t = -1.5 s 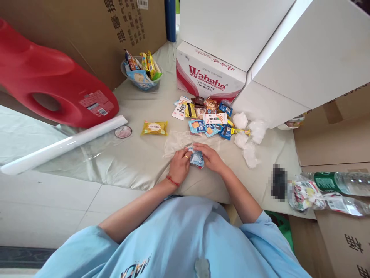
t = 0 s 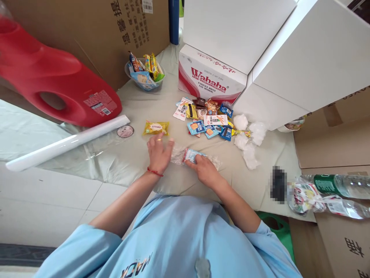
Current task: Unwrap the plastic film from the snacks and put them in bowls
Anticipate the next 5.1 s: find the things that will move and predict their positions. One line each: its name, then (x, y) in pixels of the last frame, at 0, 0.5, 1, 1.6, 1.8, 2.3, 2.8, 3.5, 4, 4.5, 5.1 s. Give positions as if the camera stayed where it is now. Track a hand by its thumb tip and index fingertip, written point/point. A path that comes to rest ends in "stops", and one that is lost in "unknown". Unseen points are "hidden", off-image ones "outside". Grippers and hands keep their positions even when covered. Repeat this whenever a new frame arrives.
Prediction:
small blue and red snack packet: (192, 157) (198, 157) (196, 158) (191, 154) (195, 155) (211, 151) (235, 150) (261, 149) stops
clear plastic film piece: (199, 158) (206, 159) (204, 159) (191, 154) (195, 155) (211, 151) (235, 150) (261, 149) stops
yellow snack packet with white label: (156, 128) (156, 128) (156, 128) (156, 128) (156, 128) (156, 128) (156, 128) (198, 120) (195, 120) (195, 120) hidden
clear plastic bowl: (145, 76) (145, 76) (145, 76) (145, 76) (145, 76) (145, 76) (145, 76) (145, 76) (146, 72) (164, 91) (198, 118)
narrow yellow snack bar: (153, 64) (153, 64) (153, 64) (153, 64) (153, 64) (153, 64) (153, 64) (153, 64) (153, 64) (169, 86) (166, 90)
green and yellow snack packet: (158, 75) (158, 75) (158, 75) (158, 75) (158, 75) (158, 75) (158, 75) (158, 75) (158, 75) (170, 98) (172, 100)
left hand: (172, 144)/(169, 140) (192, 157)/(194, 156) (194, 169)/(203, 159) (185, 173)/(195, 165) (171, 175)/(181, 170) (165, 171)/(170, 168) (163, 163)/(166, 160) (193, 125)/(191, 111) (159, 89)/(158, 83) (164, 104)/(165, 107) (181, 117)/(176, 123)
right hand: (196, 167)/(185, 162) (198, 170)/(187, 166) (212, 162)/(215, 157) (190, 153)/(189, 153) (178, 160)/(186, 153) (218, 154)/(215, 149) unknown

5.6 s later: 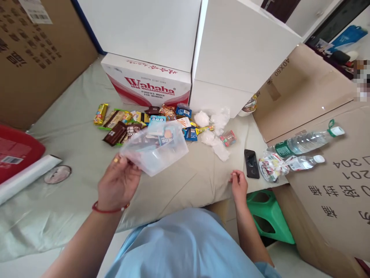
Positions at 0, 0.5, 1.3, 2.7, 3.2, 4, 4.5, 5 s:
small blue and red snack packet: (228, 139) (227, 138) (187, 169) (232, 131) stops
clear plastic film piece: (228, 139) (227, 138) (187, 169) (232, 131) stops
clear plastic bowl: (156, 148) (180, 182) (191, 173) (237, 130) stops
clear plastic film piece: (221, 151) (221, 151) (221, 151) (221, 151) (185, 166) (186, 175) (181, 173) (176, 176)
blue cracker packet: (166, 137) (168, 149) stops
left hand: (128, 155)/(132, 158) (167, 205)/(174, 201) (176, 192)/(182, 189) (132, 201)/(134, 195) (177, 176)/(181, 179) (170, 179)/(169, 181) (157, 176)/(156, 178) (152, 179)/(150, 181)
right hand: (234, 173)/(232, 171) (226, 134)/(229, 137) (191, 169)/(186, 162) (236, 143)/(237, 146) (194, 176)/(190, 176) (207, 165)/(206, 169) (208, 167)/(208, 167) (197, 166)/(197, 167)

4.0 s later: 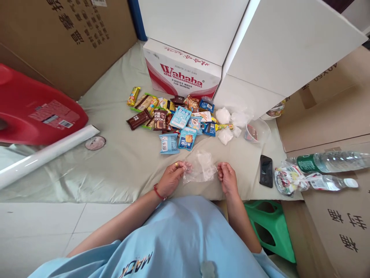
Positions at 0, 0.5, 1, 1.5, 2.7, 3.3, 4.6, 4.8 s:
clear plastic film piece: (200, 168) (196, 164) (191, 165) (193, 164) (201, 170) (207, 174) (204, 177) (204, 177)
small light blue snack packet: (169, 144) (169, 144) (169, 144) (169, 144) (169, 144) (169, 144) (204, 158) (208, 162)
left hand: (187, 167)/(185, 169) (177, 162)/(174, 163) (172, 163)/(169, 165) (181, 170)/(180, 171) (191, 159)/(189, 145) (182, 153)/(179, 148) (194, 176)/(197, 165) (193, 175)/(196, 163)
right hand: (223, 162)/(219, 166) (223, 164)/(222, 164) (212, 161)/(212, 162) (205, 162)/(204, 152) (219, 166)/(223, 157) (234, 161)/(232, 165) (206, 163)/(200, 151) (212, 167)/(205, 157)

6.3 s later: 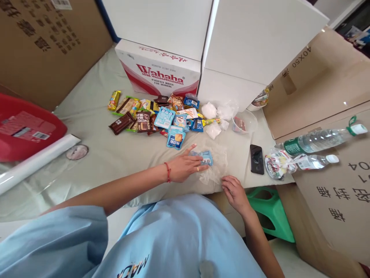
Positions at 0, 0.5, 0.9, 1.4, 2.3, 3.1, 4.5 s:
clear plastic film piece: (212, 167) (204, 159) (201, 154) (208, 156) (206, 159) (206, 159) hidden
left hand: (193, 172)/(207, 169) (182, 166)/(179, 168) (174, 156)/(173, 149) (188, 158)/(197, 155) (192, 158)/(193, 158) (201, 169)/(208, 163) (152, 181)/(156, 172)
right hand: (224, 187)/(219, 186) (227, 161)/(224, 162) (214, 137)/(211, 135) (202, 141)/(201, 143) (202, 170)/(193, 166) (215, 156)/(215, 157) unknown

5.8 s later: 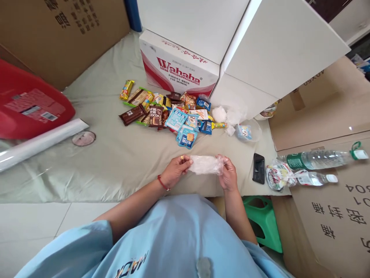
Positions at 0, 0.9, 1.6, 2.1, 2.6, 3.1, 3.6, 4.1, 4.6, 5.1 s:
clear plastic film piece: (205, 164) (208, 170) (209, 161) (202, 160) (199, 165) (200, 171) (201, 169) (212, 174) (207, 173) (202, 173)
left hand: (195, 161)/(190, 163) (199, 169)/(197, 172) (197, 165)/(197, 168) (187, 159)/(185, 152) (181, 158)/(177, 158) (178, 163)/(176, 154) (188, 160)/(183, 172) (202, 164)/(201, 163) (199, 167)/(197, 151) (190, 156)/(182, 164)
right hand: (218, 163)/(217, 161) (224, 165)/(224, 165) (208, 167)/(204, 167) (210, 166)/(210, 172) (225, 167)/(223, 170) (227, 168)/(228, 172) (224, 173)/(223, 172) (232, 171)/(232, 174) (223, 173)/(222, 176) (227, 166)/(226, 169)

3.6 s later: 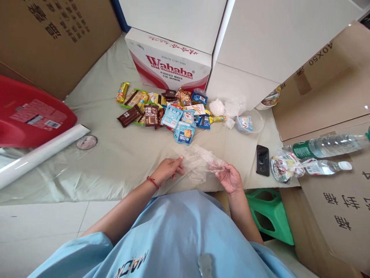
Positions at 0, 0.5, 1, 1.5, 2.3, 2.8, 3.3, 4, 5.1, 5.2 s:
clear plastic film piece: (199, 164) (210, 169) (206, 167) (200, 168) (191, 165) (192, 166) (196, 166) (194, 169) stops
small light blue snack packet: (188, 117) (188, 117) (188, 117) (188, 117) (188, 117) (188, 117) (188, 117) (210, 118) (203, 155) (215, 150)
left hand: (186, 155)/(183, 168) (199, 159)/(199, 159) (197, 163)/(195, 147) (187, 152)/(179, 160) (167, 151)/(169, 157) (172, 159)/(176, 153) (176, 168)/(179, 154) (175, 166)/(178, 152) (172, 166)/(172, 151) (171, 166)/(171, 152)
right hand: (224, 166)/(223, 166) (231, 164)/(231, 167) (223, 167)/(222, 170) (226, 159)/(227, 163) (216, 157)/(218, 150) (213, 163)/(216, 150) (223, 152)/(220, 150) (213, 121)/(214, 122) (203, 160)/(203, 150) (214, 155)/(216, 146)

